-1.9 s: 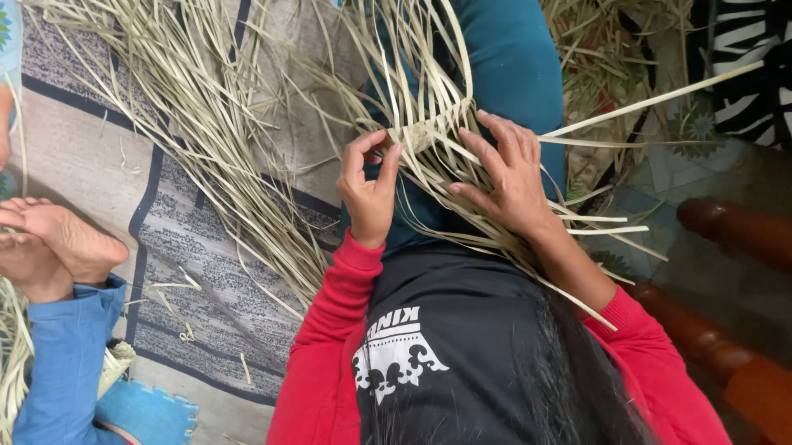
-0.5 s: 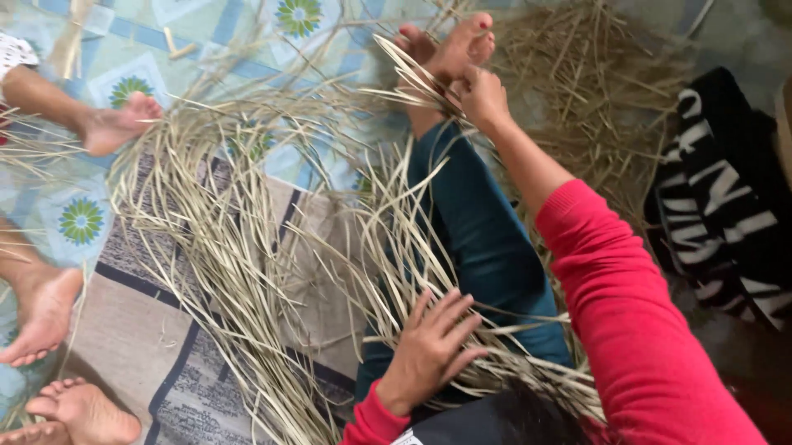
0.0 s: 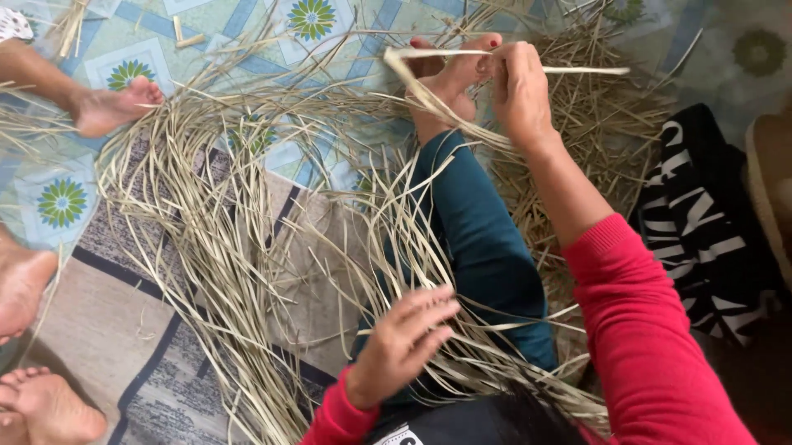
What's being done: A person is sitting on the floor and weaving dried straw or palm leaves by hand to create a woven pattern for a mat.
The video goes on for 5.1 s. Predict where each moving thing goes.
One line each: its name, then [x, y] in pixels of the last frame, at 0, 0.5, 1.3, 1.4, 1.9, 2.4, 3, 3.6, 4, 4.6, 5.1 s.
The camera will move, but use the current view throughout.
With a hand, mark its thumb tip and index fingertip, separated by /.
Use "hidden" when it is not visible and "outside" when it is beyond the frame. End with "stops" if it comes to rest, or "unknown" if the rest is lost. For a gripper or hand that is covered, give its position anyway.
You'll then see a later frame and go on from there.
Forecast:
partly woven palm-leaf piece: [421, 315] [421, 315] [421, 315] [421, 315] [393, 288] [399, 291] [399, 282] [404, 291] [402, 295] [399, 297] [399, 302]
small bunch of palm-leaf strips: [464, 99] [438, 152] [433, 223] [422, 231] [403, 270] [410, 273] hidden hidden hidden hidden hidden
left hand: [450, 332]/[456, 305] [399, 160]/[407, 133] [413, 226]/[404, 231] [398, 238]/[391, 245] [386, 279]/[384, 282] [389, 291]/[384, 283] [397, 288]/[397, 292] [402, 284]/[399, 293] [399, 290]/[397, 289] [393, 288]/[391, 290] [391, 289]/[393, 294]
right hand: [495, 66]/[492, 63] [477, 161]/[473, 163] [495, 205]/[496, 211] [478, 209]/[485, 210] [408, 264]/[407, 260] [410, 275]/[414, 270] [394, 283]/[408, 278] [399, 288]/[401, 284] [403, 293]/[413, 288] [411, 269]/[411, 247] [414, 307]/[414, 300]

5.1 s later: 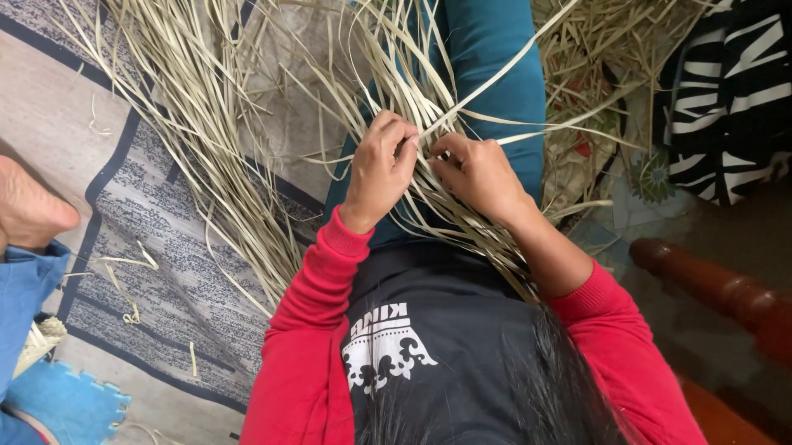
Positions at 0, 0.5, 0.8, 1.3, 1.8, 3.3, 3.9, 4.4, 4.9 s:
partly woven palm-leaf piece: [424, 155] [426, 158] [427, 159] [434, 146] [430, 148] [436, 142] [435, 141] [435, 145] [449, 136]
left hand: [415, 134]/[416, 143] [416, 134]/[412, 137] [419, 138]/[419, 138] [419, 141]/[416, 139] [417, 135]/[410, 141] [437, 142]/[422, 143] [421, 127]/[417, 125] [432, 133]/[425, 138] [447, 137]/[440, 129]
right hand: [437, 163]/[438, 155] [434, 161]/[430, 157] [432, 149]/[427, 154] [443, 119]/[444, 105] [433, 158]/[434, 153] [443, 133]/[442, 140] [471, 168]/[456, 167] [449, 156]/[441, 147] [468, 115]/[458, 94]

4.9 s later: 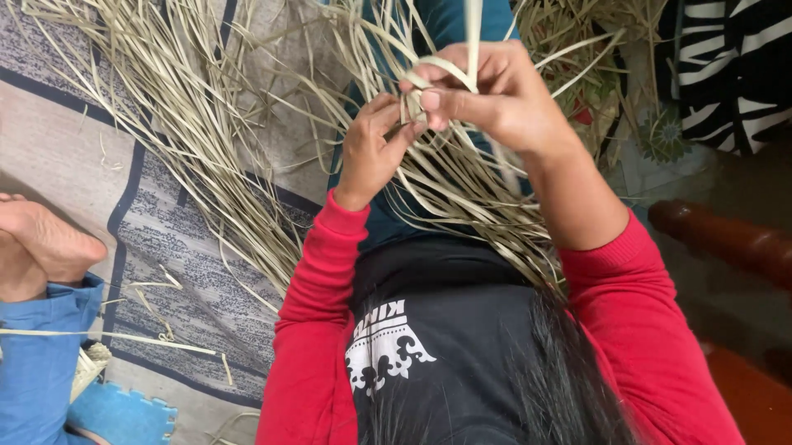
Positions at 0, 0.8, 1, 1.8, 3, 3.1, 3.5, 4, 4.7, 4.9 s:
partly woven palm-leaf piece: [418, 126] [412, 128] [402, 130] [408, 126] [412, 128] [409, 130] [414, 120] [414, 128] [414, 117] [417, 113]
left hand: [424, 125]/[416, 119] [403, 122]/[398, 111] [410, 118]/[410, 120] [407, 116]/[397, 126] [409, 109]/[390, 117] [400, 113]/[399, 99] [400, 105]/[393, 111] [403, 108]/[385, 117] [422, 111]/[402, 110] [421, 116]/[407, 92]
right hand: [429, 102]/[416, 82] [398, 107]/[405, 101] [420, 144]/[422, 144] [419, 133]/[434, 135] [425, 109]/[430, 100] [425, 116]/[433, 111] [445, 93]/[444, 77] [421, 115]/[424, 113] [410, 85]/[417, 79] [405, 86]/[410, 69]

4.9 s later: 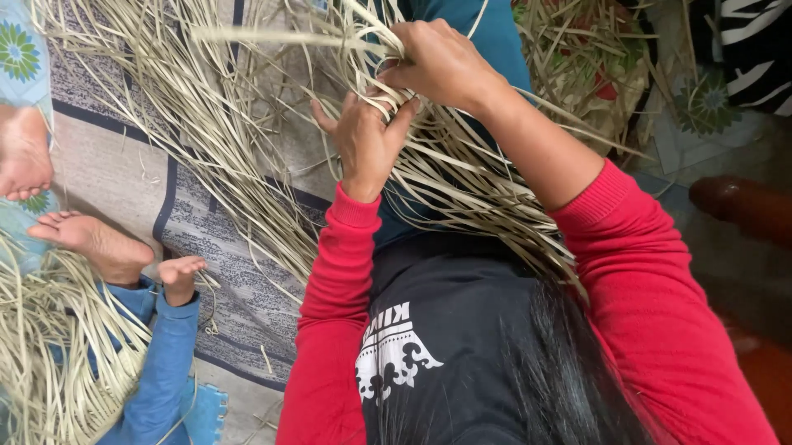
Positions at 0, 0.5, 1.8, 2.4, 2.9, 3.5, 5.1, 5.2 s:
partly woven palm-leaf piece: [411, 105] [407, 110] [419, 115] [415, 109] [415, 109] [415, 108] [396, 106] [394, 107]
left hand: [417, 107]/[399, 83] [397, 97]/[369, 64] [409, 92]/[403, 93] [423, 98]/[417, 101] [413, 85]/[393, 105] [407, 84]/[401, 89] [454, 34]/[446, 26] unknown
right hand: [393, 79]/[398, 60] [422, 102]/[420, 88] [432, 108]/[430, 98] [421, 62]/[424, 50] [421, 92]/[425, 82] [430, 97]/[427, 82] [474, 125]/[471, 89] [488, 132]/[484, 84]

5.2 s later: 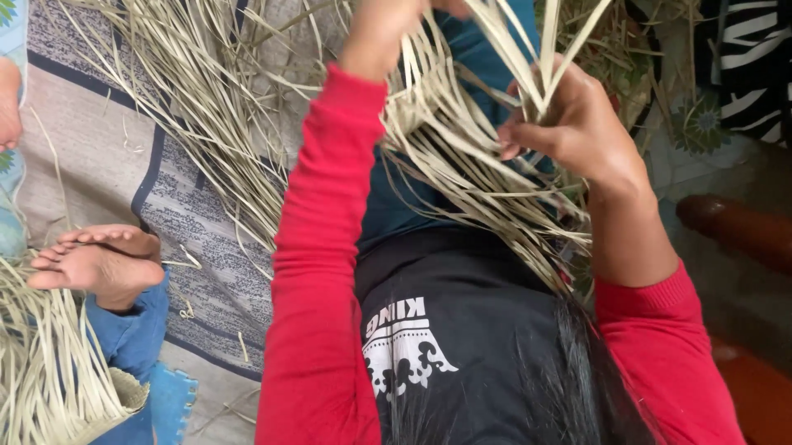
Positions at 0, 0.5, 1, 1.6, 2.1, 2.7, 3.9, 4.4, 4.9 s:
partly woven palm-leaf piece: [418, 99] [419, 115] [447, 95] [417, 107] [416, 105] [405, 103] [392, 105] [396, 105] [390, 108]
right hand: [512, 136]/[515, 86] [630, 182]/[640, 202] [489, 57]/[493, 49] [412, 80]/[412, 75] [411, 80]/[413, 72] [406, 70]/[407, 62] [396, 70]/[402, 72] [389, 73]/[391, 69] [389, 85]/[401, 73]

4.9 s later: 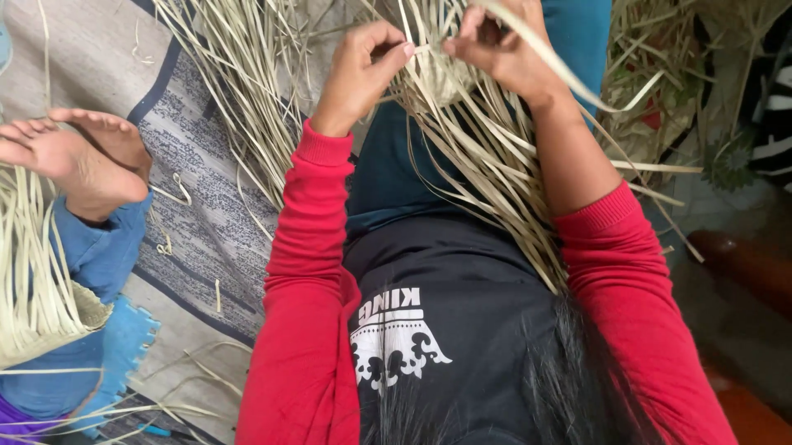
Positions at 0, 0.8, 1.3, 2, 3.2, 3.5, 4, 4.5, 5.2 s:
partly woven palm-leaf piece: [441, 74] [425, 83] [432, 75] [432, 81] [425, 97] [429, 88] [433, 83] [435, 82] [439, 76]
left hand: [411, 48]/[410, 57] [391, 63]/[401, 59] [407, 64]/[397, 73] [404, 66]/[406, 70] [403, 72]/[404, 72] [414, 68]/[404, 74] [418, 79]/[403, 91] [414, 67]/[406, 78] [432, 79]/[418, 77]
right hand: [445, 48]/[463, 37] [417, 83]/[401, 71] [418, 34]/[421, 28] [408, 57]/[401, 49] [417, 108]/[403, 94] [434, 64]/[423, 54] [438, 39]/[438, 35] [431, 52]/[444, 51] [430, 40]/[434, 31]

